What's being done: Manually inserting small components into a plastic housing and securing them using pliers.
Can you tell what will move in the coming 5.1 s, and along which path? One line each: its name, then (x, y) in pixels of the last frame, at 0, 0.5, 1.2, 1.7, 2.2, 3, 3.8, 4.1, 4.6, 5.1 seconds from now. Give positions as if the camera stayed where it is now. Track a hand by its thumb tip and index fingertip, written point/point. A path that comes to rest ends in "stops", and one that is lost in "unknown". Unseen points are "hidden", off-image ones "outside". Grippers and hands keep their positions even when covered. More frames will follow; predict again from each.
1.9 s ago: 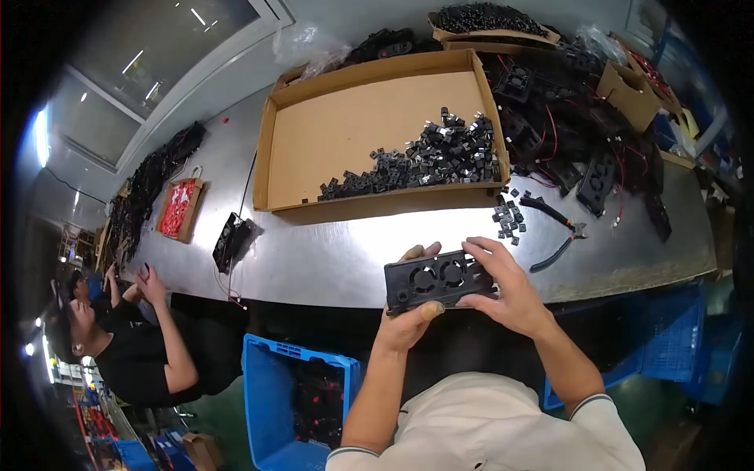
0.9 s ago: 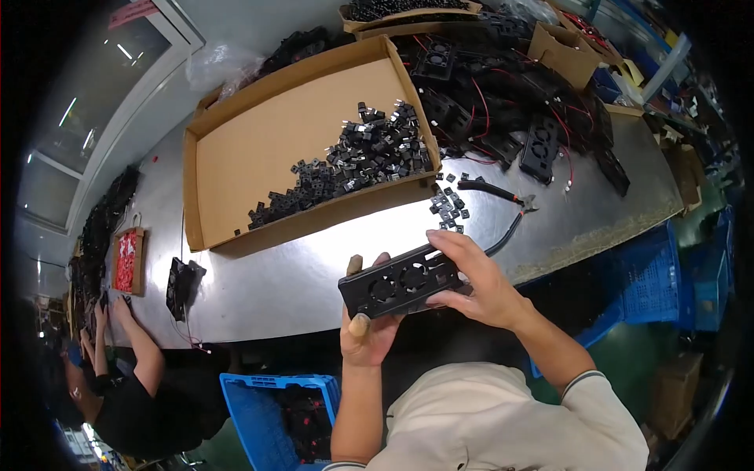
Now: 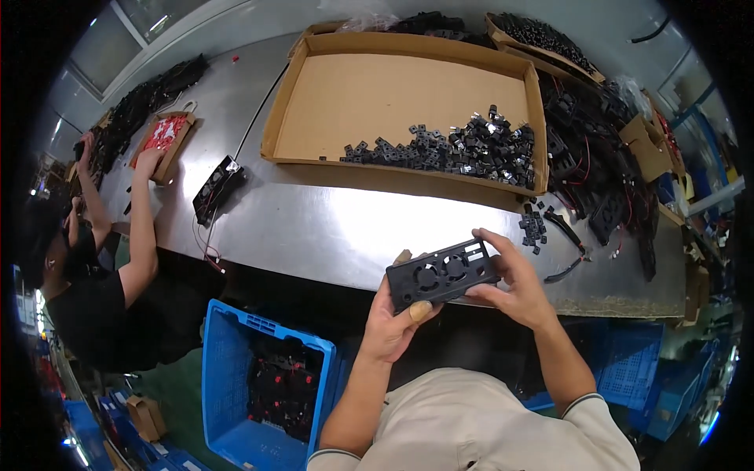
black dual-fan plastic housing: (441, 274) (424, 277) (422, 276) (428, 276) (449, 290) (463, 281) (443, 277) (441, 278) (428, 282) (200, 161)
left hand: (430, 306)/(408, 256) (417, 310)/(389, 257) (408, 308)/(384, 259) (422, 310)/(394, 257) (420, 296)/(419, 269) (446, 317)/(419, 260) (426, 312)/(401, 260) (425, 313)/(399, 260) (433, 329)/(379, 252) (192, 191)/(185, 150)
right hand: (472, 294)/(479, 232) (456, 293)/(458, 235) (454, 294)/(460, 236) (461, 295)/(465, 238) (482, 314)/(489, 253) (488, 306)/(496, 245) (471, 298)/(475, 236) (469, 297)/(471, 237) (459, 304)/(456, 245) (507, 294)/(512, 255)

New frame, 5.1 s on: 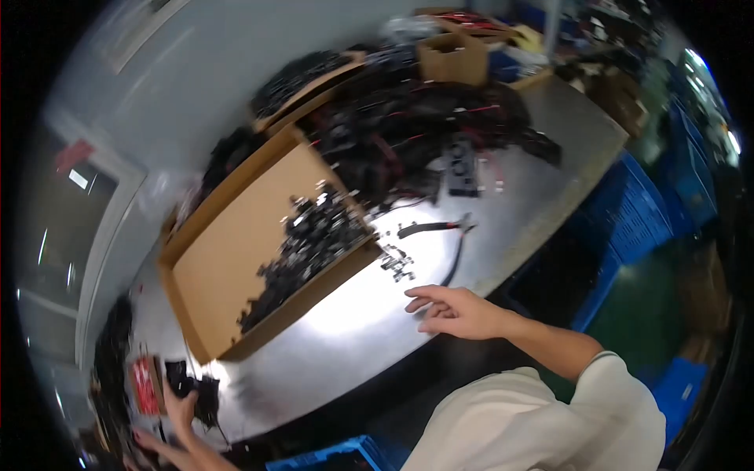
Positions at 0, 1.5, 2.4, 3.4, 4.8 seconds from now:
black dual-fan plastic housing: (178, 378) (179, 361) (179, 361) (179, 361) hidden
black dual-fan plastic housing: hidden (376, 314) (369, 311) (357, 344) (376, 333)
small black and silver socket: hidden hidden (328, 200) (348, 328) hidden
left hand: (191, 395)/(166, 372) (376, 322)/(353, 296) (465, 382)/(461, 341) (359, 360)/(330, 329) (395, 350)/(369, 306)
right hand: (427, 325)/(409, 290) (432, 290)/(417, 274) (349, 211)/(336, 206) (363, 333)/(350, 318) (406, 315)/(398, 311)

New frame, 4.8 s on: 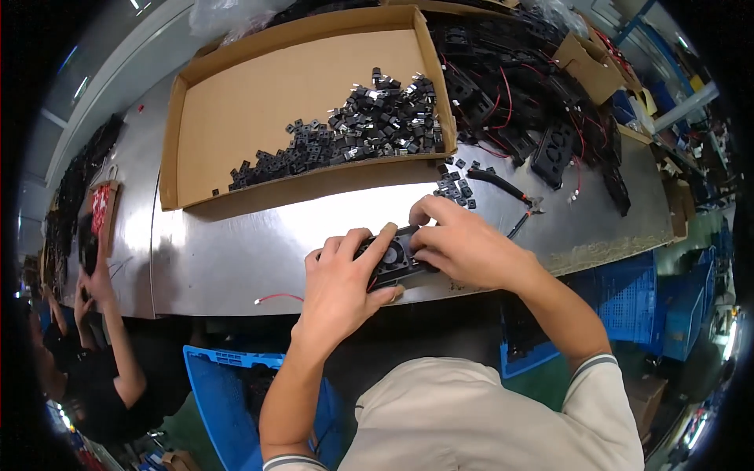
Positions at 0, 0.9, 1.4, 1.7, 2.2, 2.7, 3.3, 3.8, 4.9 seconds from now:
black-handled pliers: (516, 201) (516, 201) (516, 201) (516, 201) (515, 207) (529, 198) (455, 250) stops
small black square component: hidden (460, 192) (413, 261) (414, 259) hidden hidden hidden hidden hidden
right hand: (427, 259)/(421, 250) (463, 195)/(473, 188) (422, 267)/(421, 252) (424, 274)/(424, 261) (488, 257)/(499, 179) (598, 166)/(543, 143) (520, 228)/(426, 237) (528, 235)/(428, 217) (524, 234)/(438, 206)

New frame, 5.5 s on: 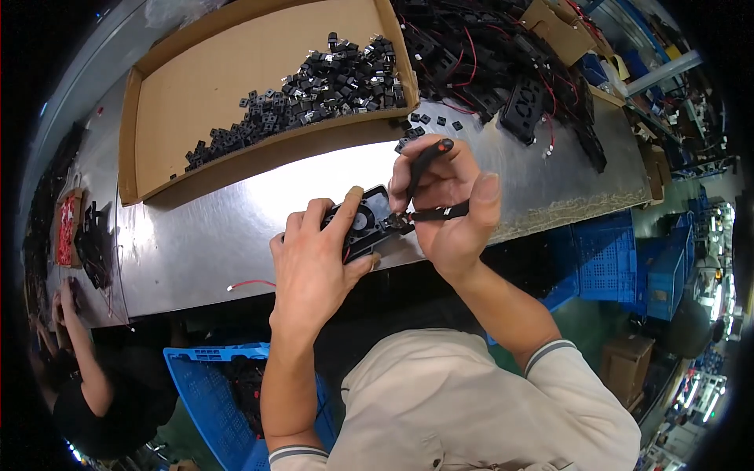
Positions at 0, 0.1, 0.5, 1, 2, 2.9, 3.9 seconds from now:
black-handled pliers: (419, 205) (421, 205) (426, 217) (414, 177) (405, 201) (434, 248) (413, 203)
left hand: (365, 260)/(354, 192) (364, 260)/(354, 192) (354, 268)/(357, 199) (355, 258)/(379, 191) (373, 265)/(360, 198) (361, 255)/(388, 192) (372, 265)/(364, 201)
right hand: (508, 168)/(404, 152) (509, 166)/(406, 156) (504, 227)/(392, 221) (486, 173)/(378, 186) (470, 182)/(385, 152) (470, 291)/(404, 298) (469, 167)/(386, 155)

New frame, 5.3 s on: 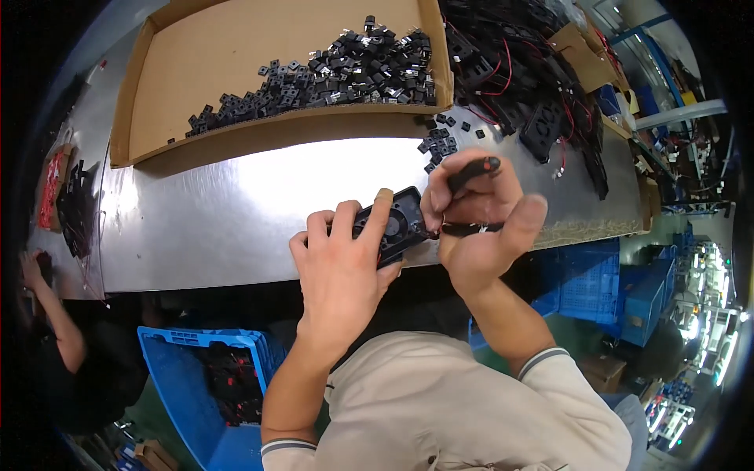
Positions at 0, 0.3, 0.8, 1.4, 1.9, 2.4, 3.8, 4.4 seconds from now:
black dual-fan plastic housing: (372, 231) (377, 230) (366, 237) (292, 259) (351, 234) (293, 236) (219, 242) (210, 232)
black-handled pliers: (455, 214) (453, 198) (511, 158) (491, 184) stops
left hand: (384, 265)/(385, 195) (385, 267)/(391, 196) (373, 273)/(349, 202) (326, 309)/(271, 207) (361, 270)/(340, 187) (310, 283)/(258, 206) (241, 276)/(194, 223) (232, 261)/(183, 214)
right hand: (557, 195)/(445, 164) (540, 149)/(443, 143) (523, 186)/(499, 121) (479, 219)/(478, 170) (460, 224)/(470, 166) (473, 209)/(479, 155) stops

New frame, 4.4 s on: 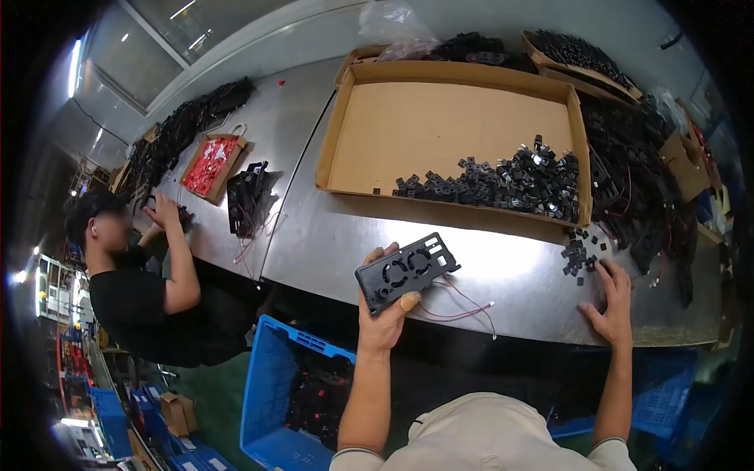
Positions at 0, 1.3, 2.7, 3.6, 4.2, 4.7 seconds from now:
black dual-fan plastic housing: (405, 272) (378, 270) (292, 177) stops
black dual-fan plastic housing: hidden hidden (618, 145) (498, 334) (472, 341) (492, 312)
small black and silver socket: hidden hidden hidden hidden (534, 143) (520, 302)
left hand: (420, 298)/(382, 250) (391, 293)/(353, 244) (613, 171)/(608, 122) (495, 346)/(490, 310) (479, 346)/(469, 306) (505, 311)/(483, 264)
right hand: (584, 307)/(600, 266) (580, 308)/(595, 266) (565, 292)/(520, 283) (504, 349)/(499, 326) (530, 127)/(536, 118) (528, 304)/(524, 288)

